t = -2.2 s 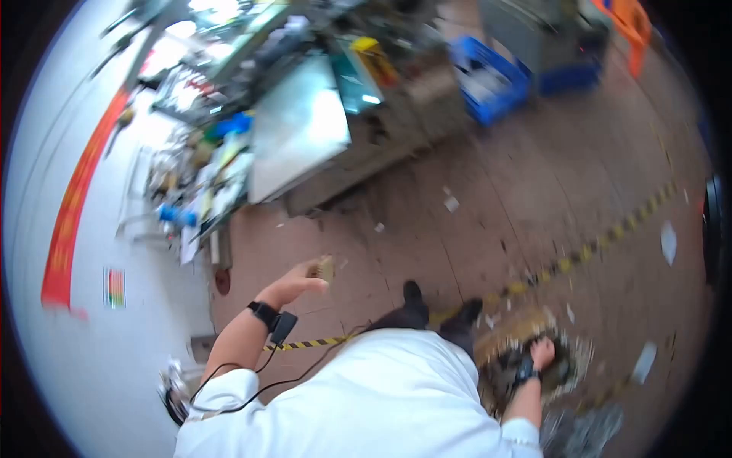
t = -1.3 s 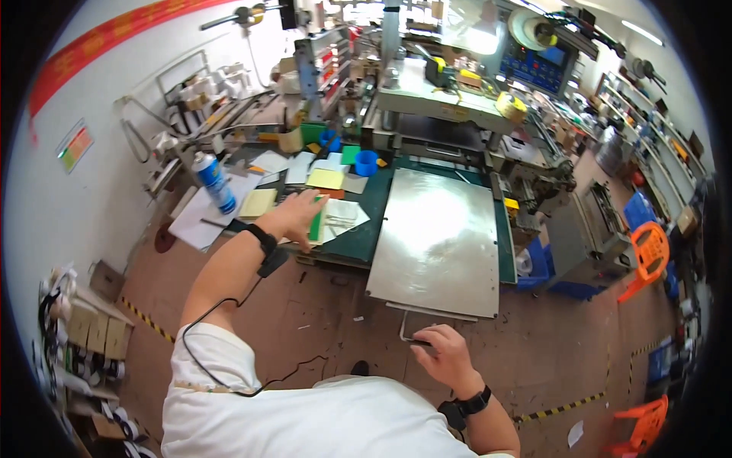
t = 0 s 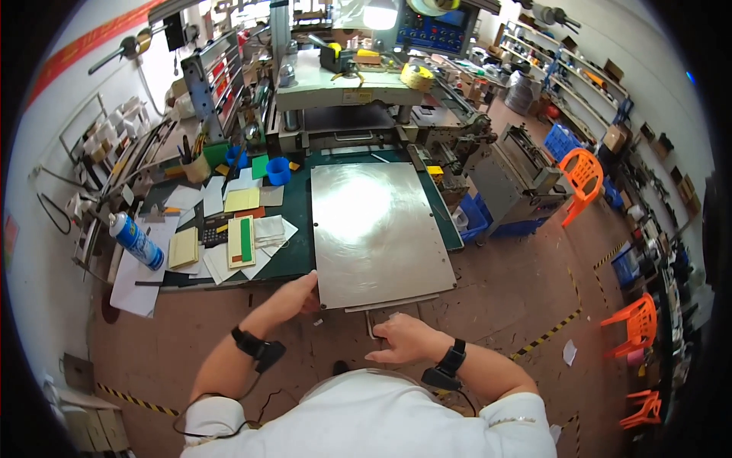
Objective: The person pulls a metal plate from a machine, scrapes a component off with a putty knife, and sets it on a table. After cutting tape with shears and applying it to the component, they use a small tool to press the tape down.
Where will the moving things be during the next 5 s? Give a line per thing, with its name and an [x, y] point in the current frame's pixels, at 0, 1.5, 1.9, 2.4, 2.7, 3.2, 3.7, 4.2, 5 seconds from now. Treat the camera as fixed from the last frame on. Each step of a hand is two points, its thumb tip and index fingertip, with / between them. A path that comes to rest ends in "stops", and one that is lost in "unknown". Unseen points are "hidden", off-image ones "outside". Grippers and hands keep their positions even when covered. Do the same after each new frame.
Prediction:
silver metal plate with blue rails and handle: [377, 234] [441, 211] [455, 225] [397, 215] [360, 187] [357, 166] [353, 164] [354, 151] [354, 121]
left hand: [314, 270]/[323, 293] [406, 253]/[432, 260] [400, 254]/[419, 259] [342, 234]/[350, 248] [309, 194]/[312, 212] [308, 168]/[306, 183] [307, 165]/[309, 173] [391, 196]/[378, 178] [354, 123]/[345, 100]
right hand: [370, 357]/[386, 342] [522, 194]/[491, 193] [504, 183]/[498, 194] [451, 191]/[445, 200] [413, 171]/[409, 181] [404, 146]/[400, 156] [414, 149]/[404, 159] [400, 213]/[392, 213] [369, 138]/[363, 145]

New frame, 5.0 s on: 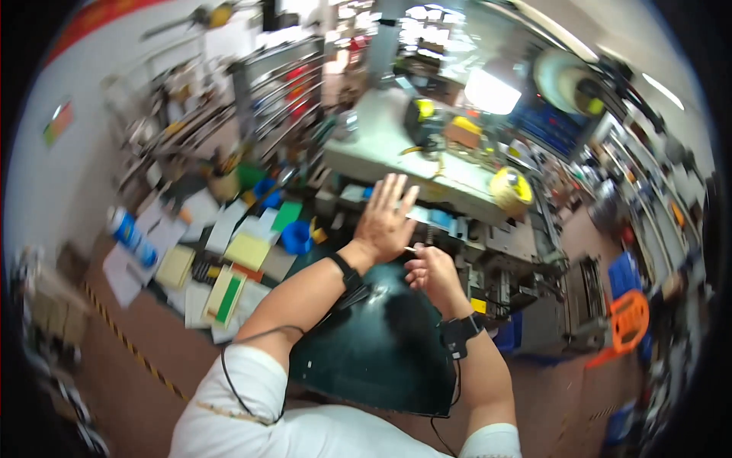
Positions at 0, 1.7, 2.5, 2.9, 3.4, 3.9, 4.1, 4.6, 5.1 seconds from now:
dark metal plate with handle: hidden [408, 225] [409, 222] [407, 235] [396, 285] [377, 318] [376, 319] [383, 315] [383, 315]
putty knife with dark handle: hidden hidden hidden hidden hidden hidden hidden [482, 332] [445, 372]
left hand: [414, 221]/[413, 187] [391, 254]/[401, 237] [396, 259]/[399, 244] [386, 296]/[390, 285] [367, 379]/[358, 366] [350, 435]/[329, 425] [348, 431]/[336, 421] [344, 386]/[342, 384] [422, 401]/[423, 392]
right hand: [422, 248]/[414, 250] [434, 246]/[438, 255] [403, 256]/[412, 245] [396, 294]/[405, 285] [388, 382]/[390, 366] [477, 328]/[486, 324] [466, 317]/[473, 312] [475, 343]/[486, 339] [473, 410]/[484, 392]

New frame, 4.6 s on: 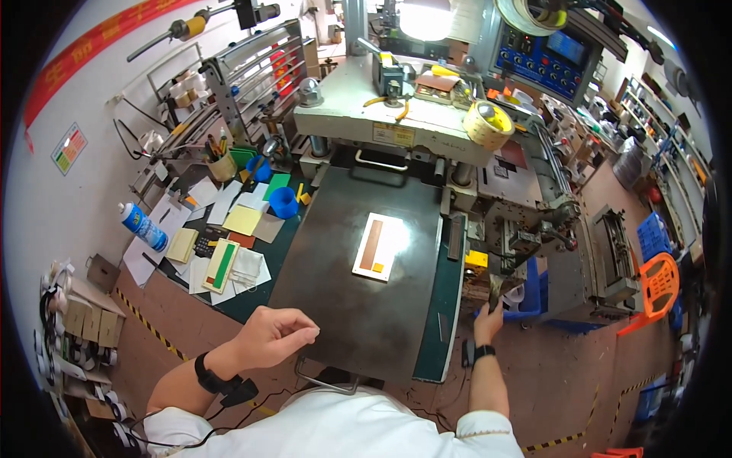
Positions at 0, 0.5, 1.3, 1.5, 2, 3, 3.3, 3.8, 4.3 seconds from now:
wooden die board with brown strip: [376, 246] [376, 246] [376, 246] [376, 246] [380, 245] [361, 235] [356, 260] [292, 298] [275, 305]
putty knife with dark handle: [495, 292] [436, 327] [421, 318] [415, 315] [405, 306] [517, 322] [506, 294] [498, 280] hidden
left hand: [313, 334]/[314, 333] [397, 355]/[398, 345] [426, 353]/[436, 326] [420, 352]/[433, 322] [366, 284]/[381, 211] [360, 278]/[369, 192] [359, 302]/[351, 213] [318, 356]/[265, 252] [270, 358]/[277, 256]
right hand: [488, 304]/[500, 299] [469, 373]/[481, 352] [474, 391]/[502, 322] [425, 363]/[442, 330] [422, 341]/[425, 324] [509, 342]/[517, 336] [501, 300]/[509, 298] [494, 284]/[498, 285] [378, 313]/[375, 306]

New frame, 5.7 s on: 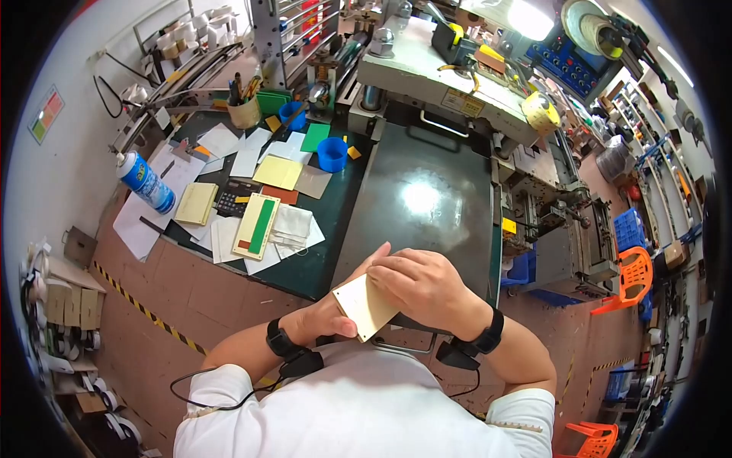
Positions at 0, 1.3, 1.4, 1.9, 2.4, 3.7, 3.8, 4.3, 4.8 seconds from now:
wooden die board with brown strip: [368, 305] [375, 305] [377, 302] [376, 291] [376, 292] stops
right hand: [382, 283]/[375, 270] [392, 271]/[390, 265] [397, 266]/[396, 262] [452, 202]/[451, 196] [433, 223]/[433, 215] [436, 217]/[438, 214] [436, 215]/[438, 211] [441, 210]/[441, 203] [431, 213]/[436, 209]

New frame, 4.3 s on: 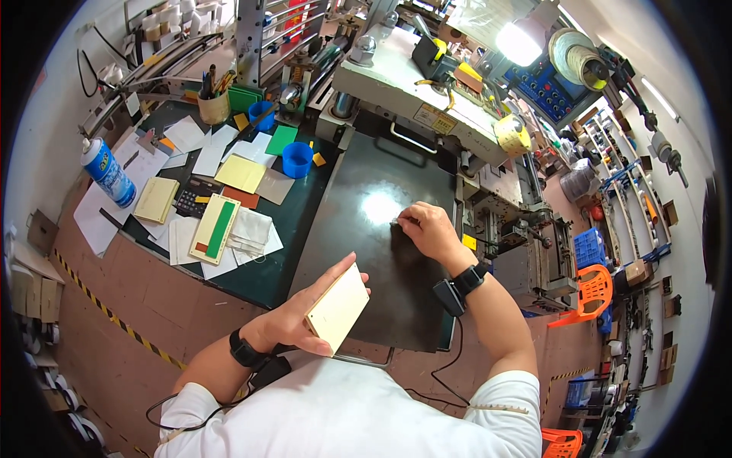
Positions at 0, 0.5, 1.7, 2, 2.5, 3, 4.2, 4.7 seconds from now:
wooden die board with brown strip: [337, 308] [336, 312] [334, 310] [334, 308] [336, 305] [336, 306] [334, 304] [273, 273]
right hand: [401, 225]/[402, 218] [391, 227]/[396, 224] [412, 231]/[420, 232] [420, 238]/[426, 237] [419, 238]/[422, 237] [417, 221]/[418, 212] [413, 206]/[412, 203] [439, 280]/[429, 261]

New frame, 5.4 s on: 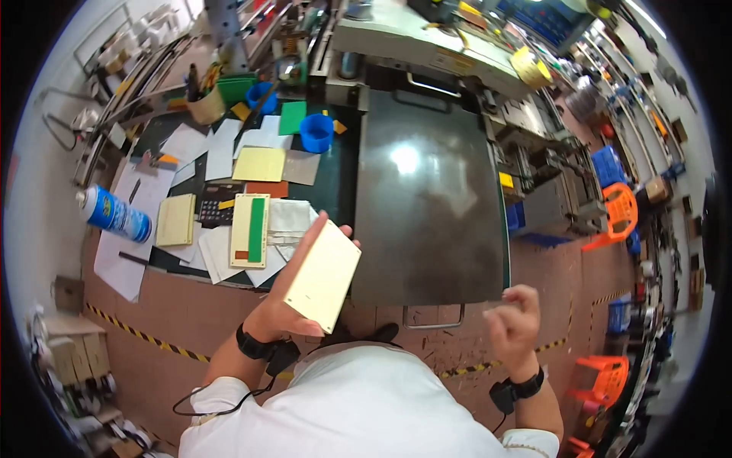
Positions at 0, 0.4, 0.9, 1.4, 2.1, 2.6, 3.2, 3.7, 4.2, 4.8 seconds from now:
wooden die board with green strip: [249, 230] [249, 230] [249, 230] [249, 230] [249, 230] [249, 230] [249, 230] [213, 388] outside outside
wooden die board with brown strip: [324, 276] [391, 325] [492, 403] [519, 432] [483, 418] [265, 363] [258, 218] [221, 372] [192, 431] outside
left hand: [325, 336]/[329, 215] [385, 393]/[389, 248] [487, 445]/[503, 351] outside/[531, 390] [467, 447]/[500, 374] [296, 405]/[235, 317] [223, 340]/[204, 305] [208, 367]/[216, 331] [183, 439]/[184, 428] outside
right hand: [488, 321]/[490, 316] [506, 361]/[503, 361] outside outside [487, 435]/[502, 394] [295, 395]/[256, 313] [279, 254]/[252, 184] [264, 385]/[182, 346] [216, 450]/[173, 425] outside

